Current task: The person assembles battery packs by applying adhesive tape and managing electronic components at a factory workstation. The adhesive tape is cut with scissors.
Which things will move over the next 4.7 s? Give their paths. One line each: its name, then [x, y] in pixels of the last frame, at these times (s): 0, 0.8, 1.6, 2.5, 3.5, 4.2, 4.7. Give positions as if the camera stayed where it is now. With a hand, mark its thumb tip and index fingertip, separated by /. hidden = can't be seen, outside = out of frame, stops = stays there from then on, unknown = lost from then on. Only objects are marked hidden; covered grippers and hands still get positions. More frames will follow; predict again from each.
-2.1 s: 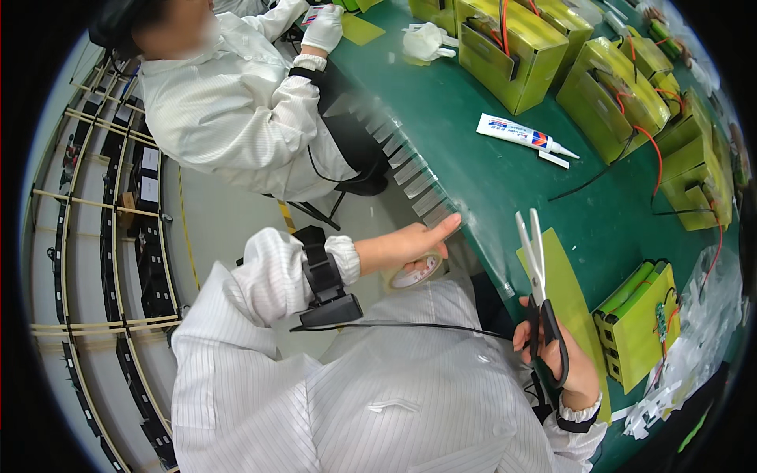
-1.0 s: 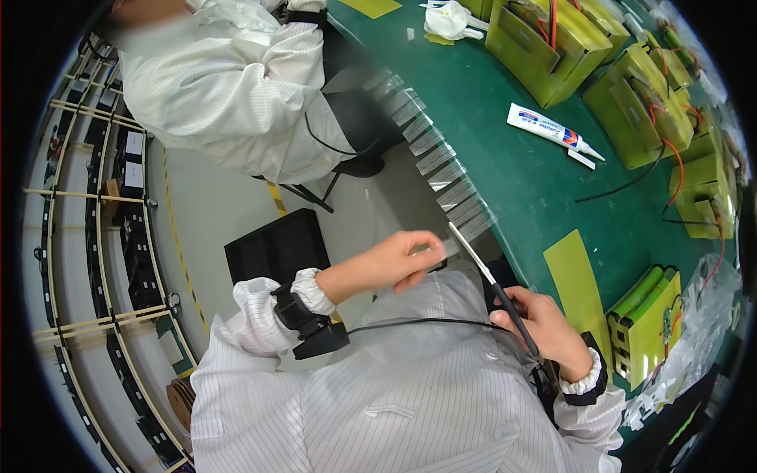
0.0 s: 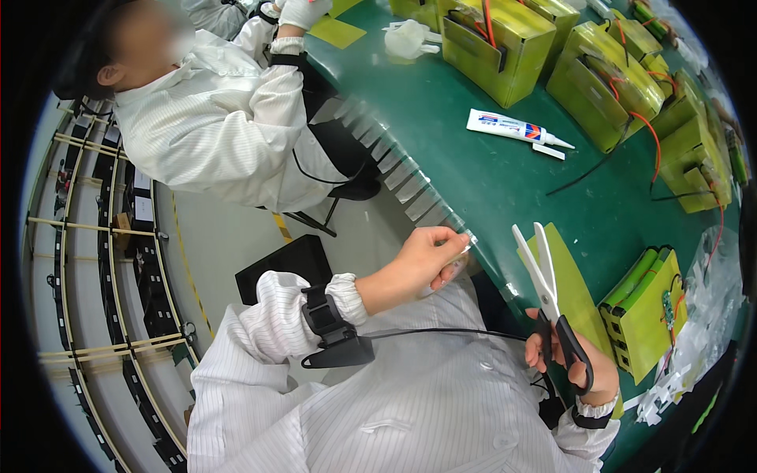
black-handled scissors: [552, 312] [501, 326] [468, 319] [494, 204] [515, 342] [483, 319] [453, 336]
roll of adhesive tape: [445, 271] [406, 282] [389, 299] [438, 299] [407, 301] [405, 299] [374, 316]
left hand: [467, 233]/[462, 257] [425, 274]/[426, 272] [405, 290]/[402, 311] [465, 259]/[465, 289] [427, 295]/[431, 307] [425, 294]/[431, 307] [394, 310]/[388, 323]
right hand: [574, 372]/[532, 311] [501, 380]/[504, 332] [464, 355]/[477, 336] [488, 248]/[525, 207] [518, 389]/[515, 346] [477, 356]/[491, 337] [451, 368]/[472, 351]

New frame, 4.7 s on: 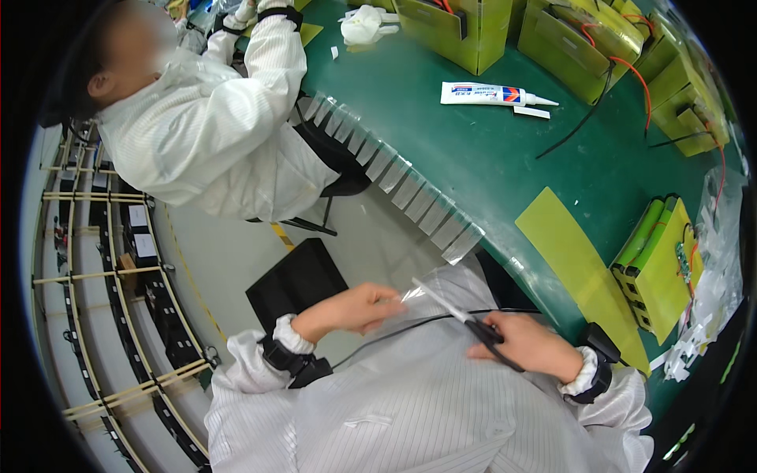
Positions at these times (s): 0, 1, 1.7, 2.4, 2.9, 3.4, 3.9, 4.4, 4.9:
black-handled scissors: [466, 319] [488, 198] [547, 321] [503, 316] [564, 305] [552, 243] [514, 233] [528, 232] [532, 215]
roll of adhesive tape: [383, 310] [453, 300] [429, 298] [424, 304] [417, 331] [469, 321] [466, 310] [482, 297] [479, 286]
left hand: [402, 301]/[399, 314] [468, 254]/[479, 278] [437, 300]/[445, 282] [431, 305]/[448, 295] [439, 312]/[445, 317] [498, 289]/[494, 303] [497, 296]/[492, 304] [502, 317]/[495, 284] [494, 284]/[495, 277]
right hand: [467, 354]/[488, 332] [502, 239]/[521, 192] [546, 388]/[544, 313] [502, 357]/[516, 324] [556, 363]/[548, 310] [541, 289]/[570, 248] [518, 274]/[551, 229] [526, 275]/[559, 234] [525, 256]/[559, 217]

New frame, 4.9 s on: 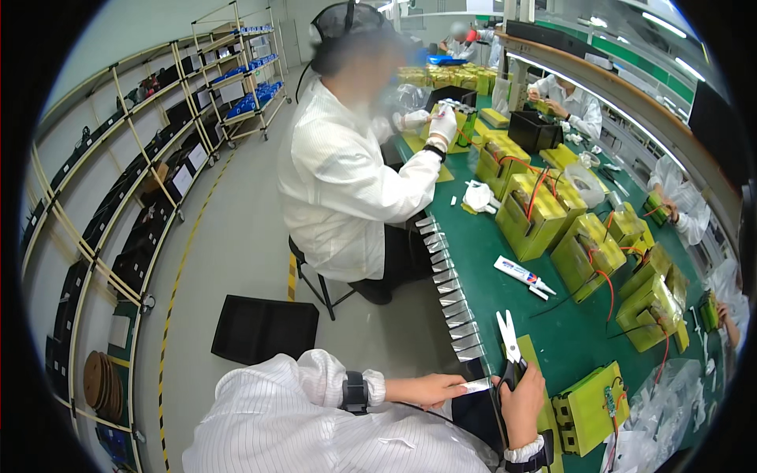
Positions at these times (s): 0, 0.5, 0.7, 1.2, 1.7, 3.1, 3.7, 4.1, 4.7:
black-handled scissors: [513, 356] [511, 357] [509, 353] [515, 364] [488, 456] [549, 425] [518, 369] [521, 371] [482, 454]
roll of adhesive tape: [454, 389] [450, 391] [446, 387] [450, 393] [442, 396] [456, 415] [458, 418] [442, 406] [439, 407]
left hand: [469, 387]/[466, 392] [463, 388]/[458, 399] [459, 382]/[454, 392] [463, 393]/[459, 400] [461, 393]/[451, 408] [493, 395]/[483, 414] [493, 394]/[481, 412] [465, 406]/[452, 408] [456, 409]/[452, 412]
right hand: [496, 382]/[531, 364] [494, 380]/[525, 369] [491, 376]/[526, 362] [499, 388]/[527, 372] outside/[479, 466] [529, 453]/[537, 432] [503, 399]/[536, 375] [500, 397]/[540, 380] outside/[479, 465]

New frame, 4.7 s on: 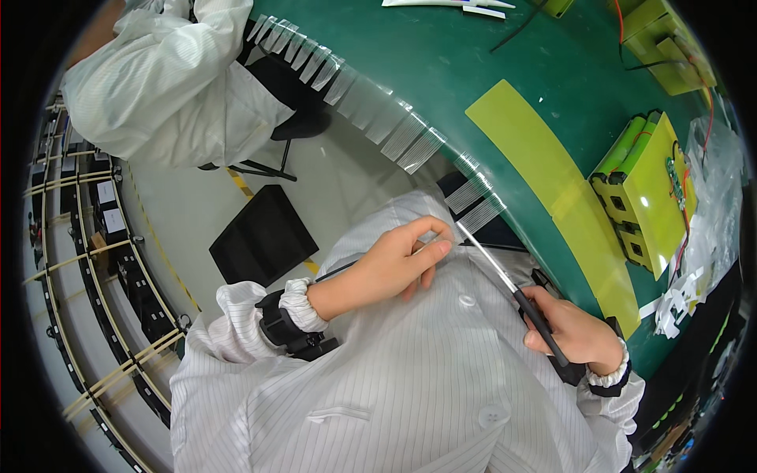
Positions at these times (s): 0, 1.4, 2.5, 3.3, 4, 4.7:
black-handled scissors: [517, 292] [546, 174] [505, 180] [568, 221] [529, 299] [518, 301]
roll of adhesive tape: [426, 251] [493, 258] [445, 263] [443, 264] [441, 269] [436, 271]
left hand: [448, 246]/[449, 246] [524, 245]/[502, 234] [467, 266]/[446, 289] [458, 265]/[444, 260] [459, 265]/[462, 262] [455, 271]/[456, 267]
right hand: [516, 348]/[521, 300] [532, 235]/[568, 194] [525, 218]/[535, 173] [543, 262]/[570, 210] [527, 361]/[532, 306] [513, 343]/[526, 323]

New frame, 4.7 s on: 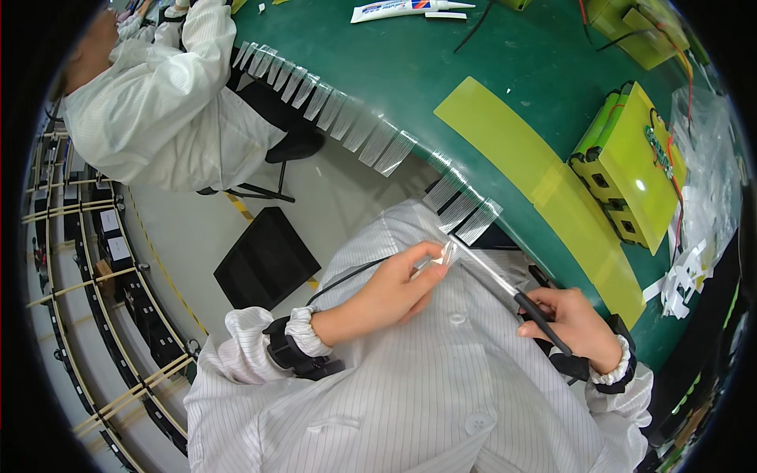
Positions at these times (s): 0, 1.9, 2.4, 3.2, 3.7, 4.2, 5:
black-handled scissors: [517, 296] [660, 350] stops
roll of adhesive tape: [426, 267] [691, 305] stops
long yellow insulation strip: [550, 189] [550, 189] [550, 189] [560, 206] [590, 198] stops
right hand: [513, 336]/[526, 316] [678, 300]/[687, 301] [650, 271]/[662, 262] [605, 282]/[619, 266] [642, 252]/[655, 240] [645, 246]/[659, 226] [634, 237]/[656, 216]

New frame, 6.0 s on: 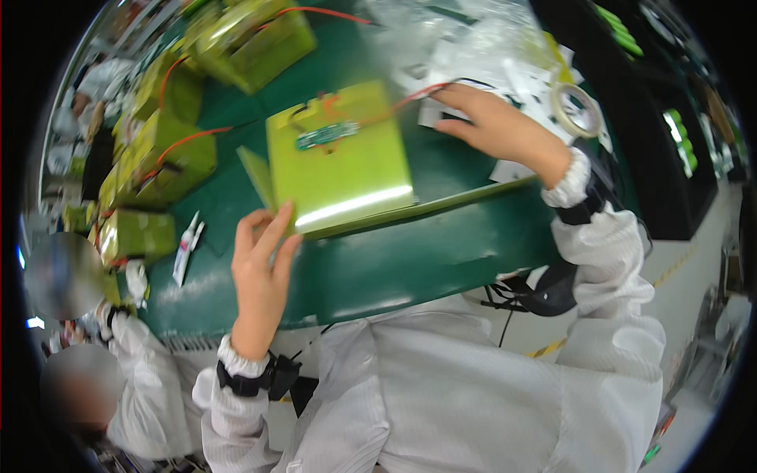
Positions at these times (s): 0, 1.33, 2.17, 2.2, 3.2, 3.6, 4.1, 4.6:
pile of white paper scraps and clear plastic: [473, 59] [479, 41] [494, 48] [487, 45] stops
left hand: [296, 236]/[291, 204] [292, 241]/[288, 201] [296, 242]/[292, 201] [295, 243]/[291, 203] [297, 240]/[293, 203] [301, 239]/[296, 201] [335, 237]/[314, 192] [333, 235]/[315, 178]
right hand: [445, 123]/[438, 91] [492, 141]/[462, 94] [527, 87]/[521, 72] [538, 91]/[531, 76] [410, 139]/[412, 104] [416, 208]/[407, 99] [417, 228]/[406, 115] [423, 220]/[409, 132]

